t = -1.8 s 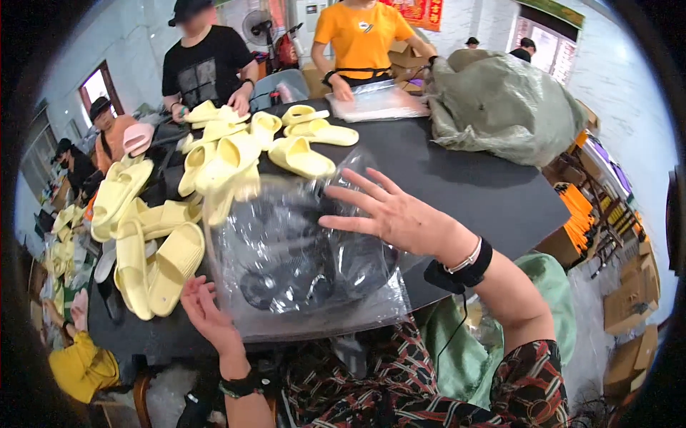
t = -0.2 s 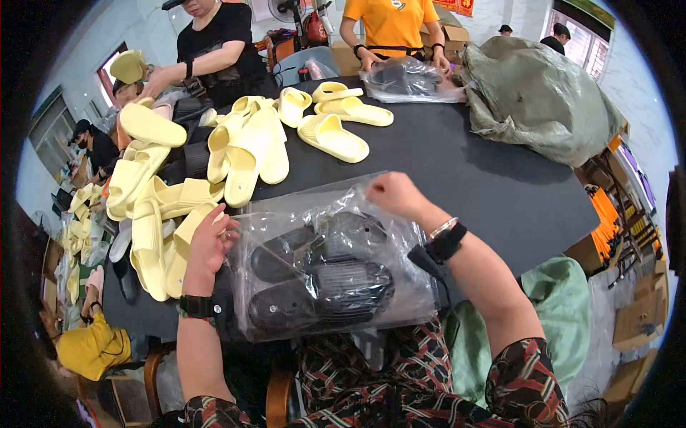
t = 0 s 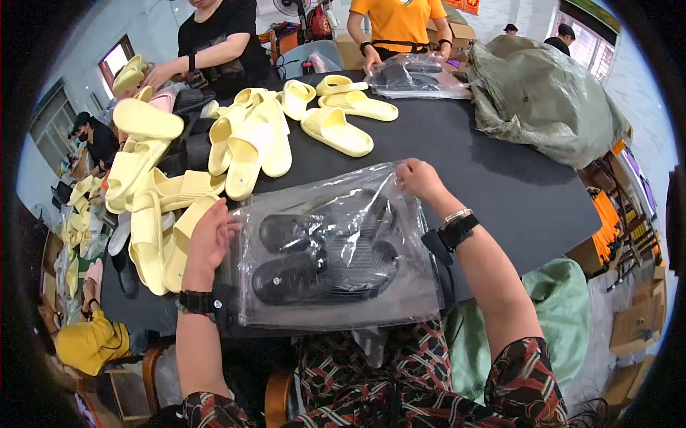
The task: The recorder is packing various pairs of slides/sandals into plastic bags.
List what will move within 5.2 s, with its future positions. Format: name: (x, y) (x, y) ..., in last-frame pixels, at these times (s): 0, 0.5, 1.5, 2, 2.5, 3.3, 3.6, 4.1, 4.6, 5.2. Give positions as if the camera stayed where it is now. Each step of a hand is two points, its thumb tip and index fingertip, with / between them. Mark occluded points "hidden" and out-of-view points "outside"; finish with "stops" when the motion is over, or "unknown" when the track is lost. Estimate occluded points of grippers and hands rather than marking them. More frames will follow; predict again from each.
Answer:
pair of black slides: (325, 257) (332, 252) (336, 243) (238, 262) (139, 260) (349, 193) (357, 226) (330, 196) (298, 232) (293, 229)
clear plastic bag: (327, 244) (329, 241) (330, 238) (315, 250) (340, 254) stops
left hand: (225, 208)/(227, 201) (250, 258)/(256, 246) (322, 253)/(330, 234) (210, 279)/(207, 273) (138, 262)/(128, 276) (346, 182)/(328, 180) (361, 210)/(350, 209) (319, 185)/(302, 190) (294, 221)/(280, 229) (289, 219)/(276, 223)
right hand: (395, 170)/(401, 172) (428, 282)/(413, 210) (409, 290)/(399, 211) (413, 287)/(401, 209) (420, 281)/(406, 206) (393, 316)/(401, 244) (396, 335)/(409, 272) (415, 303)/(420, 256) (409, 282)/(416, 234) (402, 223)/(411, 174)

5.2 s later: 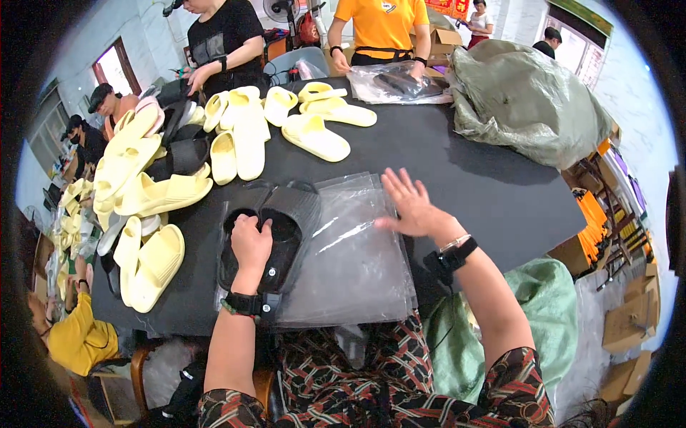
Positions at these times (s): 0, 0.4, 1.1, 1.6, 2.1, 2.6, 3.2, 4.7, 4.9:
pair of black slides: (271, 230) (283, 226) (179, 236) (114, 226) (126, 256) stops
clear plastic bag: (327, 251) (327, 251) (327, 251) (327, 251) (327, 251) (327, 251) (308, 255) (310, 241) (310, 241)
left hand: (268, 221)/(256, 225) (290, 221)/(280, 231) (174, 229)/(168, 236) (118, 220)/(108, 223) (216, 263)/(204, 256) (244, 287)/(213, 263) (352, 326)/(355, 282) (362, 310)/(354, 274) (361, 307)/(358, 272)
right hand: (377, 224)/(386, 176) (383, 280)/(375, 213) (391, 278)/(383, 211) (385, 280)/(375, 212) (375, 274)/(367, 213) (387, 279)/(396, 228) (335, 199)/(356, 195) (381, 252)/(397, 202) (383, 252)/(394, 198)

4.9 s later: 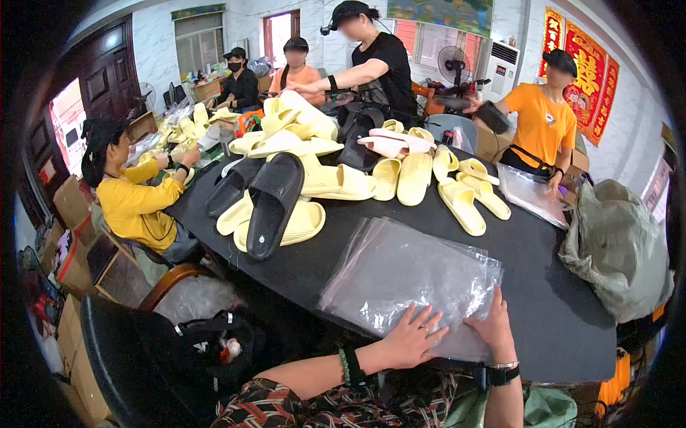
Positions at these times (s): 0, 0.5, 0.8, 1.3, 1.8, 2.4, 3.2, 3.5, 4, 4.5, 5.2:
pair of white slides: hidden hidden hidden hidden (502, 396) (502, 396) (502, 401) outside (589, 324) (441, 311) (465, 292)
clear plastic bag: hidden hidden hidden hidden (503, 396) (503, 396) (503, 402) outside (572, 330) (445, 316) (467, 298)
left hand: (431, 355)/(448, 327) (441, 347)/(456, 323) (448, 352)/(455, 317) (422, 320)/(421, 292) (395, 305)/(399, 281) (388, 303)/(393, 280) (384, 298)/(386, 276) (396, 303)/(403, 284) (465, 367)/(481, 363) (379, 309)/(390, 308) (417, 297)/(425, 295)
right hand: (469, 322)/(499, 285) (479, 321)/(498, 289) (470, 322)/(487, 287) (443, 346)/(465, 313) (560, 394)/(562, 388) (499, 404)/(491, 411) (500, 425)/(501, 422) outside (580, 393)/(595, 364) (430, 395)/(423, 381) (485, 329)/(487, 322)

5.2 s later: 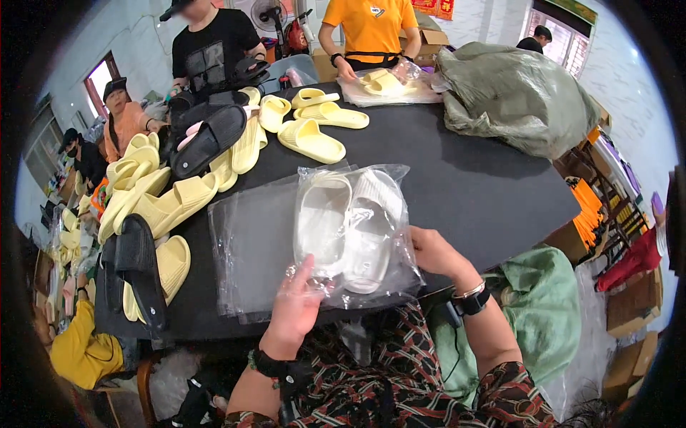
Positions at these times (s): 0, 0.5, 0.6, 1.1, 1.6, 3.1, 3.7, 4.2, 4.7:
pair of white slides: (348, 228) (244, 182) (233, 185) (275, 198) (316, 227) (333, 255) (330, 261) (330, 263) (324, 240)
clear plastic bag: (352, 235) (239, 203) (228, 202) (271, 212) (305, 232) (320, 255) (327, 261) (328, 263) (318, 243)
left hand: (303, 263)/(314, 254) (176, 244)/(191, 225) (167, 249)/(180, 229) (187, 243)/(205, 225) (225, 220)/(236, 209) (202, 264)/(227, 278) (215, 266)/(231, 263) (198, 264)/(239, 260) (195, 228)/(207, 207)
right hand: (400, 248)/(399, 239) (364, 256)/(387, 235) (368, 258)/(386, 234) (402, 275)/(398, 256) (425, 214)/(434, 210) (424, 249)/(414, 222) (431, 291)/(419, 256) (401, 233)/(406, 223) (397, 226)/(391, 202)

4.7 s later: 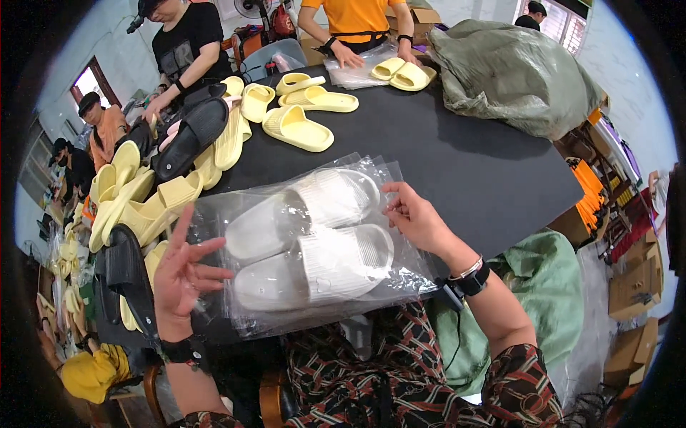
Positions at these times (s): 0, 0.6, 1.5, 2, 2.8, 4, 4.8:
pair of white slides: (311, 241) (319, 244) (198, 263) (85, 218) (300, 252) (313, 240) (318, 237)
left hand: (176, 240)/(188, 213) (265, 267)/(269, 238) (183, 276)/(183, 266) (63, 261)/(62, 241) (298, 251)/(292, 251) (309, 238)/(295, 238) (329, 229)/(308, 219)
right hand: (391, 218)/(384, 193) (410, 282)/(386, 202) (403, 284)/(379, 206) (378, 310)/(355, 247) (395, 261)/(381, 219) (388, 262)/(381, 221) (401, 257)/(387, 218)

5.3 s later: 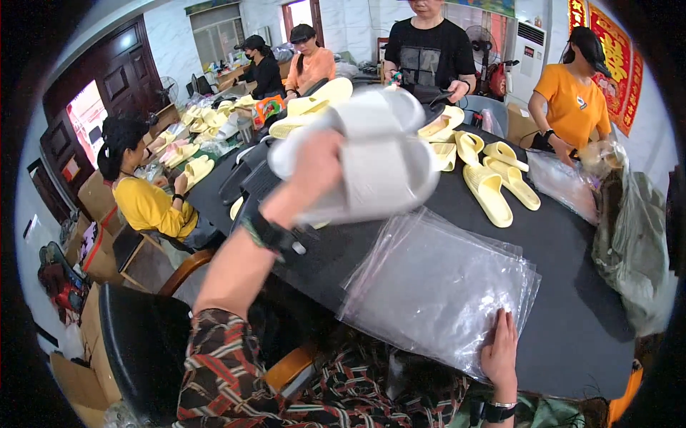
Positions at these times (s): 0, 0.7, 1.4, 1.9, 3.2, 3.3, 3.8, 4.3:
pair of black slides: (247, 182) (247, 182) (268, 187) (274, 173) (357, 221) hidden hidden hidden
pair of white slides: (359, 155) (264, 138) (233, 170) (233, 170) hidden hidden hidden hidden
left hand: (350, 154)/(347, 148) (255, 144)/(252, 145) (284, 224)/(265, 179) (281, 215)/(267, 165) (424, 327)/(438, 299) (436, 339)/(449, 314) (434, 337)/(447, 310) (434, 334)/(447, 308)

